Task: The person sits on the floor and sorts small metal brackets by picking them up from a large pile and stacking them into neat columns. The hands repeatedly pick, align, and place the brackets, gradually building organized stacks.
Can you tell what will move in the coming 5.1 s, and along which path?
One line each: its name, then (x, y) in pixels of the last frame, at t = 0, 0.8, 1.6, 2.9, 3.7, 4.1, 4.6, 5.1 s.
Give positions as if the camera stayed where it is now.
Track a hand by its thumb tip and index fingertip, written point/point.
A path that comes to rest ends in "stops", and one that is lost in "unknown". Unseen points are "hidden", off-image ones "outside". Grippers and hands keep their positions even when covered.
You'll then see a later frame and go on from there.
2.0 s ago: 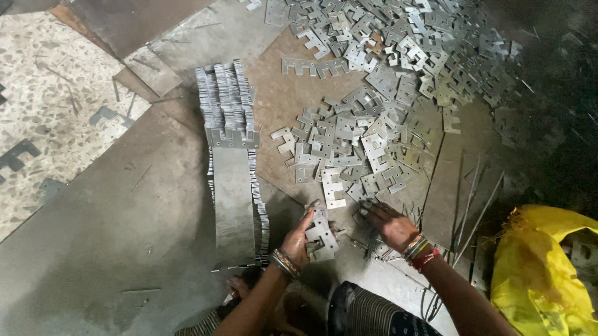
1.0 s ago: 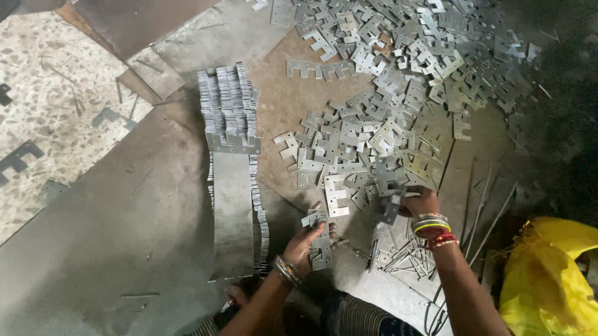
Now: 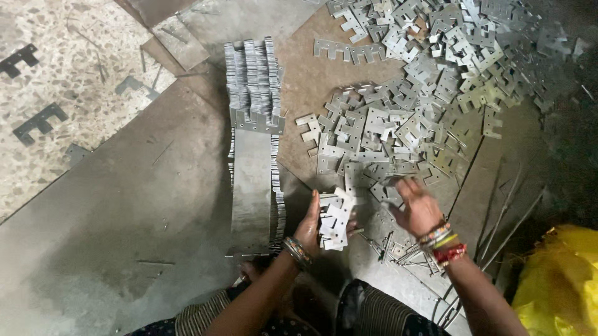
stack of E-shaped metal brackets: (335, 220) (329, 228) (323, 227) (326, 233) (329, 235) (324, 231) (329, 234) (332, 236)
left hand: (314, 194)/(342, 207) (311, 197)/(341, 210) (314, 203)/(330, 207) (308, 205)/(337, 215) (313, 203)/(337, 214) (307, 203)/(332, 214) (296, 203)/(338, 210) (305, 203)/(342, 217)
right hand: (393, 206)/(392, 185) (384, 212)/(392, 188) (342, 197)/(359, 181) (387, 192)/(392, 179) (380, 171)/(382, 151) (384, 193)/(382, 176) (415, 210)/(418, 205) (501, 219)/(514, 216)

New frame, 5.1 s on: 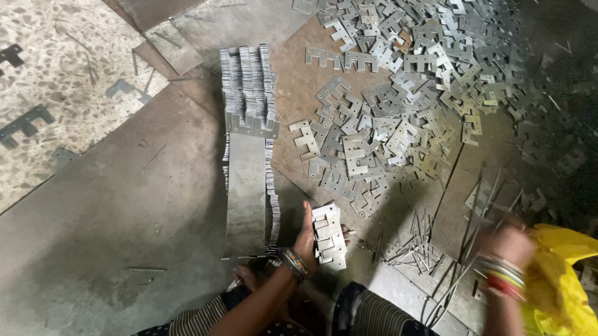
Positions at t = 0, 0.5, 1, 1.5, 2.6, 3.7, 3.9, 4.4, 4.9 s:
gray E-shaped metal bracket: hidden hidden hidden (344, 193) (357, 186) (357, 186) (360, 187) hidden hidden
left hand: (303, 204)/(339, 218) (306, 204)/(333, 215) (327, 223)/(333, 222) (334, 230)/(330, 228) (319, 210)/(340, 219) (307, 205)/(334, 215) (308, 205)/(334, 217) (319, 214)/(332, 222) (311, 207)/(335, 217)
right hand: (491, 224)/(503, 220) (379, 184)/(383, 175) (376, 184)/(374, 169) (373, 201)/(371, 185) (380, 214)/(388, 196) (365, 213)/(362, 197) (374, 206)/(369, 189) (371, 196)/(361, 179) (374, 214)/(372, 201)

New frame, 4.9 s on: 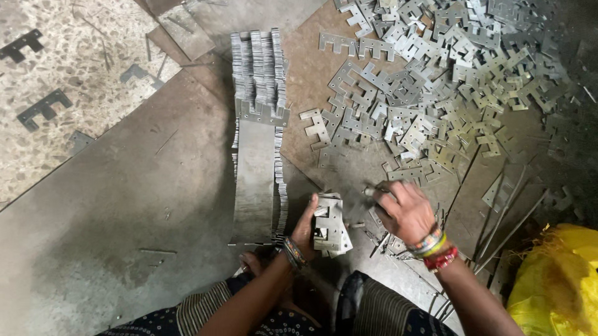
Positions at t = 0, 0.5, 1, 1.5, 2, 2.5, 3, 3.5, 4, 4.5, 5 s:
stack of E-shaped metal brackets: (330, 225) (330, 226) (330, 222) (331, 227) (330, 235) (332, 233) (332, 227) (329, 224) (328, 230) (337, 226) (299, 161)
left hand: (315, 197)/(339, 208) (315, 198)/(341, 210) (315, 194)/(341, 202) (324, 205)/(342, 213) (329, 213)/(341, 221) (331, 216)/(347, 222) (330, 209)/(338, 209) (328, 209)/(341, 214) (328, 209)/(341, 216) (335, 206)/(351, 210) (298, 186)/(294, 152)
right hand: (380, 205)/(377, 193) (393, 211)/(388, 191) (414, 191)/(407, 174) (397, 197)/(394, 192) (440, 173)/(445, 152) (413, 214)/(405, 191) (395, 215)/(390, 196) (396, 205)/(398, 197) (377, 195)/(370, 173) (390, 241)/(378, 231) (321, 208)/(341, 173)

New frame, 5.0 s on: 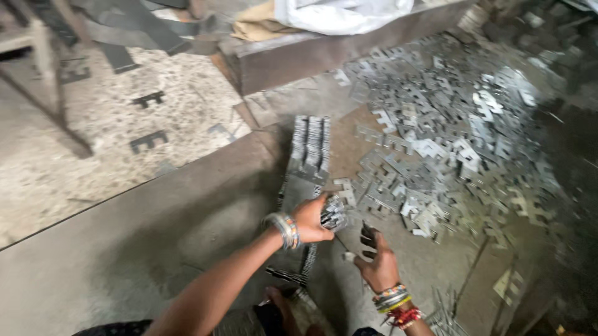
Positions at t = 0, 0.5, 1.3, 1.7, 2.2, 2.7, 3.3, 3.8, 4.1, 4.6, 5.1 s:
stack of E-shaped metal brackets: (334, 214) (302, 233) (308, 215) (303, 205) (311, 178) stops
left hand: (331, 233)/(330, 206) (310, 239)/(301, 215) (275, 183)/(285, 175) (269, 179)/(274, 169) (281, 148)/(286, 144) (286, 151)/(278, 144) (293, 149)/(286, 143) (376, 216)/(368, 204) (353, 213)/(355, 207) (362, 210)/(356, 198) (362, 208)/(354, 201)
right hand: (347, 257)/(366, 230) (310, 247)/(321, 213) (306, 236)/(337, 196) (310, 225)/(324, 191) (314, 206)/(337, 175) (314, 201)/(337, 174) (317, 206)/(341, 176) (423, 229)/(434, 212) (434, 221)/(442, 199) (429, 255)/(434, 231) (426, 268)/(419, 243)

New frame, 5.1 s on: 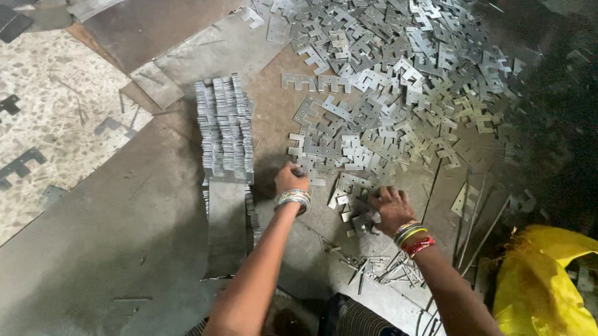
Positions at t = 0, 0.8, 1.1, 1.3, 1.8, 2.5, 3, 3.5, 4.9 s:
stack of E-shaped metal brackets: (299, 174) (315, 219) (306, 220) (308, 224) (306, 226) (309, 236) (316, 235) (309, 240) (316, 238)
left hand: (307, 174)/(297, 167) (315, 206)/(317, 198) (301, 203)/(307, 203) (294, 200)/(313, 207) (296, 205)/(304, 203) (294, 209)/(315, 214) (297, 211)/(319, 213) (295, 213)/(316, 218) (298, 214)/(325, 219)
right hand: (380, 223)/(370, 199) (347, 213)/(360, 194) (348, 216)/(349, 199) (346, 223)/(342, 213) (364, 200)/(364, 186) (379, 212)/(381, 191) (366, 217)/(366, 204) (357, 208)/(355, 197) (365, 227)/(368, 209)

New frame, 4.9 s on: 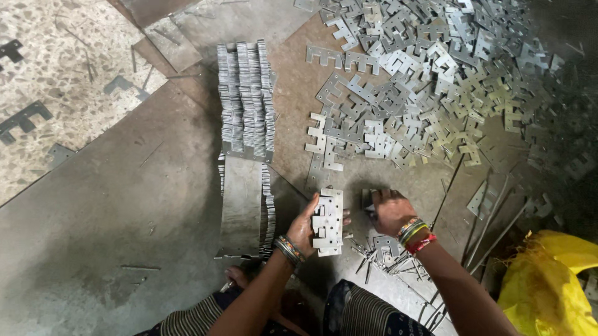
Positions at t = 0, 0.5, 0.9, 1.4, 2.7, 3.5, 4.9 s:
stack of E-shaped metal brackets: (329, 222) (328, 225) (327, 226) (318, 221) (319, 222) (315, 226) (323, 229)
gray E-shaped metal bracket: (387, 248) (396, 245) (384, 216) hidden hidden hidden hidden
left hand: (314, 196)/(339, 203) (307, 194)/(340, 208) (318, 199)/(337, 210) (304, 197)/(328, 207) (313, 203)/(322, 209) (309, 202)/(324, 213) (319, 223)/(329, 219)
right hand: (376, 215)/(381, 197) (400, 252)/(393, 226) (391, 229)/(387, 215) (377, 150)/(388, 133) (357, 199)/(356, 183) (361, 195)/(363, 175) (401, 199)/(404, 179)

